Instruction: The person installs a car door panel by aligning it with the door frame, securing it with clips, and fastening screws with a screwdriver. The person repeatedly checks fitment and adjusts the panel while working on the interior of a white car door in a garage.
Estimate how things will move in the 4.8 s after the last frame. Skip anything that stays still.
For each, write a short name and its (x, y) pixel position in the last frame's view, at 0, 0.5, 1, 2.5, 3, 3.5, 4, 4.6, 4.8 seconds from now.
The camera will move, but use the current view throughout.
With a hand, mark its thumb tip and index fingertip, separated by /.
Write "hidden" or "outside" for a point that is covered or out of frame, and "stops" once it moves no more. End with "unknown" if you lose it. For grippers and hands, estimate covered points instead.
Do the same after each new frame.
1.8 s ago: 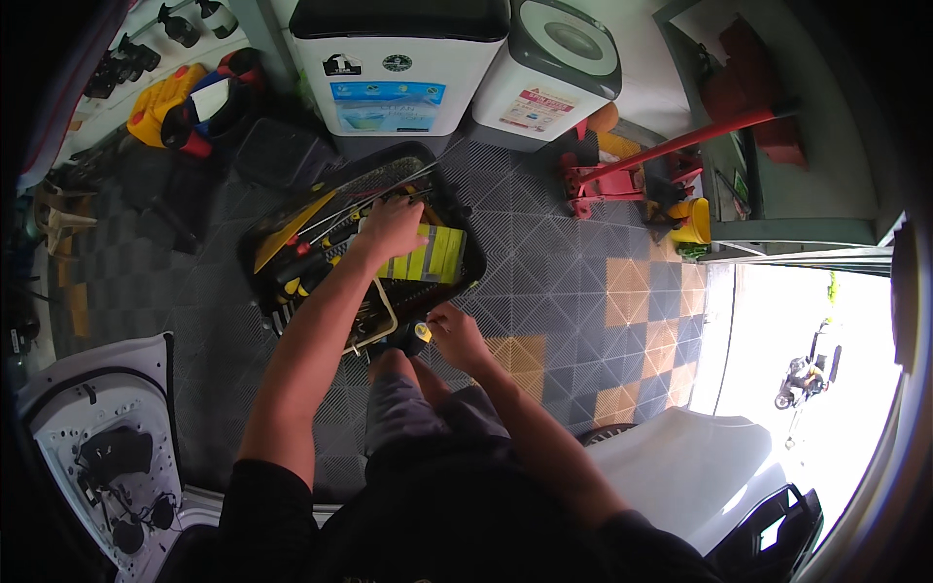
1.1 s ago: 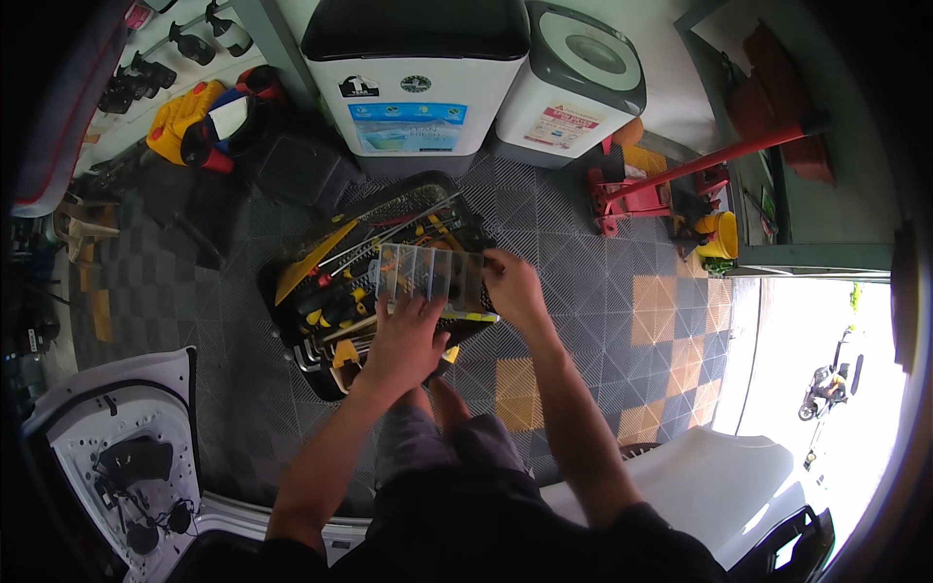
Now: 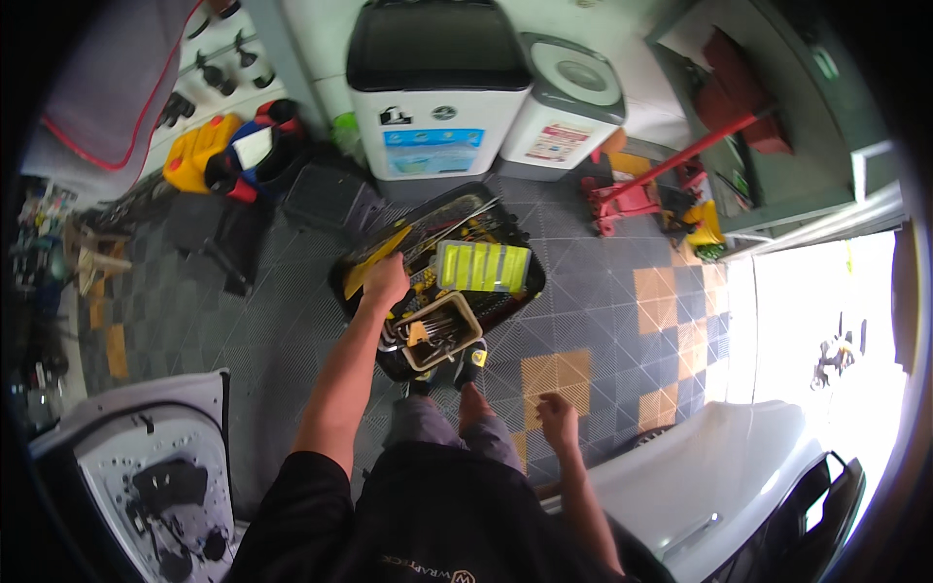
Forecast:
white car door with black interior panel: (722, 496) (722, 496) (722, 496) (696, 509) (687, 527) (688, 523) (668, 523) (717, 518) (717, 518)
left hand: (404, 273)/(401, 267) (401, 258)/(392, 254) (403, 248)/(404, 241) outside outside outside outside (482, 513)/(486, 495) (361, 422)/(357, 414)
right hand: (544, 406)/(543, 400) (510, 505)/(508, 500) (478, 535)/(476, 528) (620, 562)/(627, 556) (629, 565)/(637, 558) (620, 580)/(627, 571) outside (529, 576)/(529, 570) (530, 570)/(530, 566)

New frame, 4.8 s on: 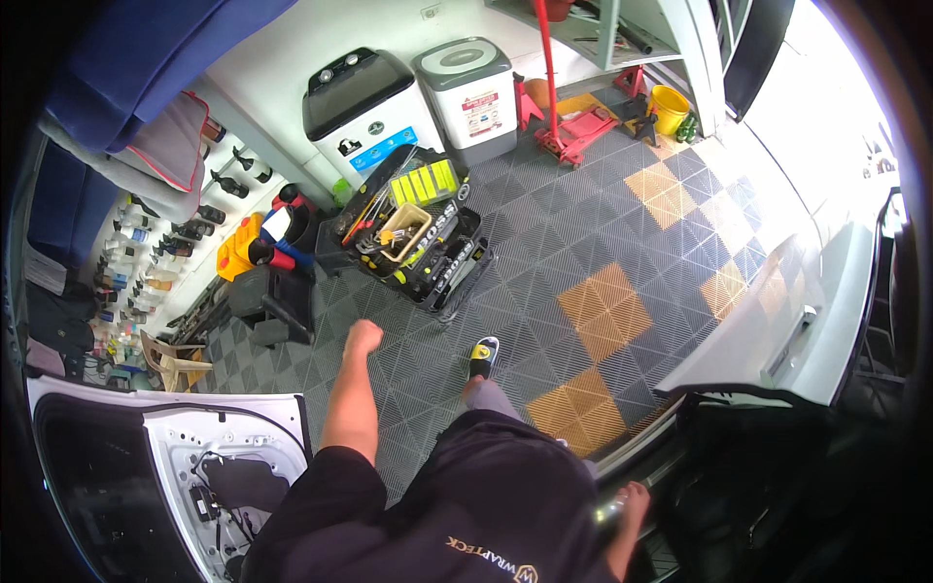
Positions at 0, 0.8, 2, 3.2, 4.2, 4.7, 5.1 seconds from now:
long L-shaped metal hex key: hidden (387, 234) (728, 463) (770, 421) stops
left hand: (377, 333)/(377, 333) (385, 236)/(384, 245) (731, 455)/(728, 451) (774, 402)/(769, 406) (777, 398)/(777, 400) stops
right hand: (631, 486)/(630, 482) (583, 406)/(582, 406) (724, 479)/(721, 472) (770, 436)/(770, 432) (791, 441)/(782, 436) (789, 440)/(783, 436) (773, 439)/(768, 430)

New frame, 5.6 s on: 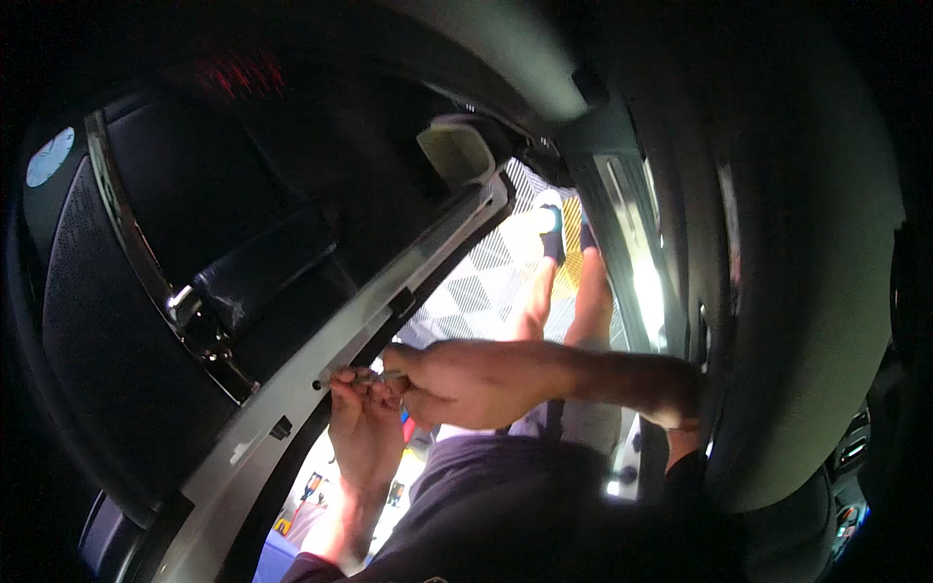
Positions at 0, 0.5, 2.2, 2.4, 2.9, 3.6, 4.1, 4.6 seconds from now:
long L-shaped metal hex key: (379, 377) (377, 371) (338, 393) (340, 393) hidden hidden hidden hidden
left hand: (328, 387)/(346, 378) (332, 385)/(346, 370) (455, 403)/(464, 388) (453, 400)/(461, 384) (453, 394)/(462, 376) (443, 385)/(449, 368) (444, 383)/(451, 364) (434, 381)/(442, 362)
right hand: (401, 406)/(402, 385) (400, 400)/(397, 371) (333, 404)/(326, 380) (335, 403)/(327, 379) (336, 394)/(325, 370) (341, 396)/(324, 373) (326, 407)/(321, 379) (330, 403)/(320, 376)

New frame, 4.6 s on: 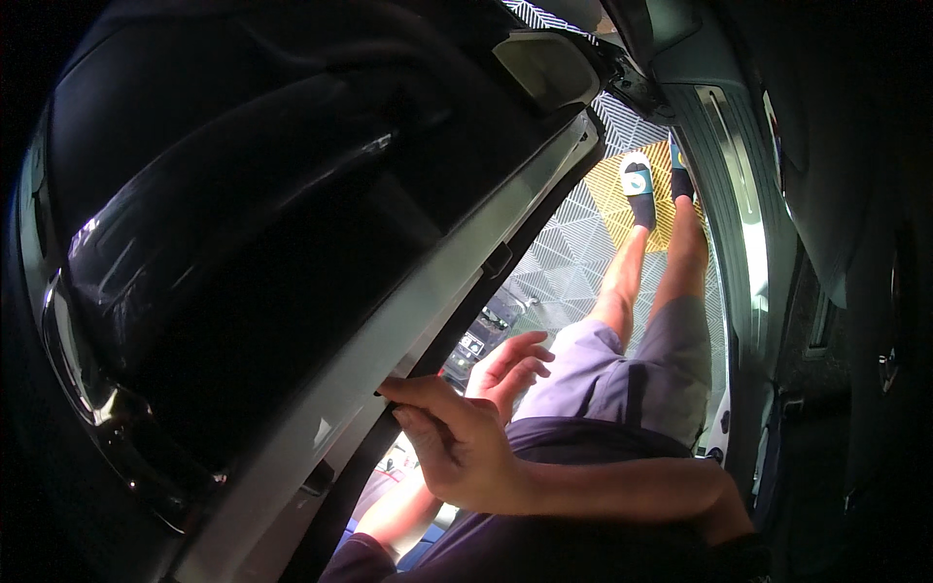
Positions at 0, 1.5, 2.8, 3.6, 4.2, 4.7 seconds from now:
long L-shaped metal hex key: hidden (534, 385) (493, 323) (522, 280) (526, 281) (515, 282)
left hand: (530, 362)/(538, 336) (457, 408)/(510, 379) (391, 365)/(407, 349) (423, 298)/(437, 264) (445, 283)/(445, 265) (459, 279)/(443, 259)
right hand: (395, 415)/(378, 380) (575, 372)/(595, 337) (513, 350)/(503, 313) (585, 367)/(576, 297) (593, 298)/(538, 215) (601, 299)/(533, 282)

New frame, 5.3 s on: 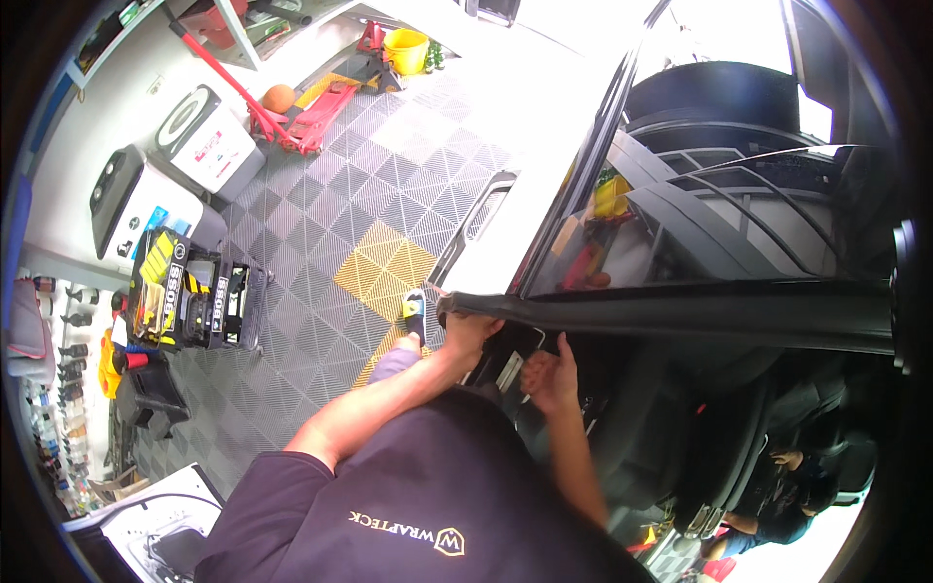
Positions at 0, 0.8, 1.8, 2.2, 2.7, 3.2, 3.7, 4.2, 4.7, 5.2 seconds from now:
right hand: (561, 338)/(533, 357) (541, 334)/(516, 339) (533, 341)/(519, 338) (539, 335)/(542, 326) (535, 329)/(524, 324) (538, 348)/(533, 331) (534, 337)/(514, 335) (536, 336)/(534, 323) (531, 350)/(522, 350) (542, 318)/(527, 334)

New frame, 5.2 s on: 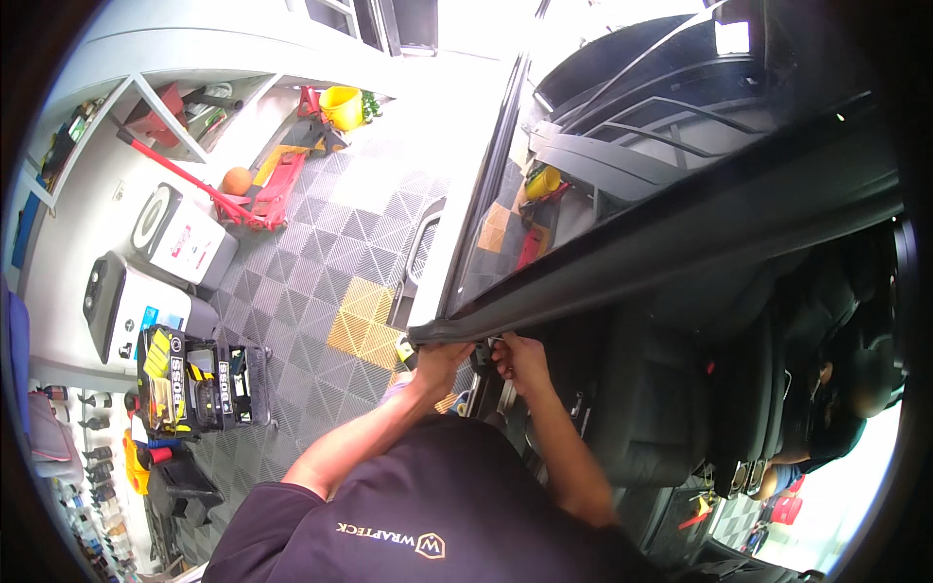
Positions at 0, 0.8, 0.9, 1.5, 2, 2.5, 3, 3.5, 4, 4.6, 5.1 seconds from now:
white car door with black interior panel: (469, 236) (469, 236) (469, 236) (469, 236) (469, 236) (469, 236) (469, 236) (469, 236) (475, 234) (486, 221) (494, 231)
left hand: (460, 337)/(462, 328) (459, 334)/(456, 326) (459, 335)/(456, 323) (452, 328)/(461, 322) (461, 325)/(463, 322) (458, 325)/(460, 326) (462, 324)/(463, 324) (463, 329)/(464, 325) (461, 350)/(464, 342) (419, 285)/(418, 299) (418, 289)/(416, 304)
right hand: (504, 327)/(496, 347) (503, 353)/(498, 349) (506, 344)/(504, 344) (508, 340)/(499, 332) (529, 347)/(514, 357) (506, 332)/(495, 346) (512, 352)/(509, 328) (518, 328)/(493, 355) (515, 331)/(502, 341) (513, 347)/(513, 344) (511, 382)/(516, 376)

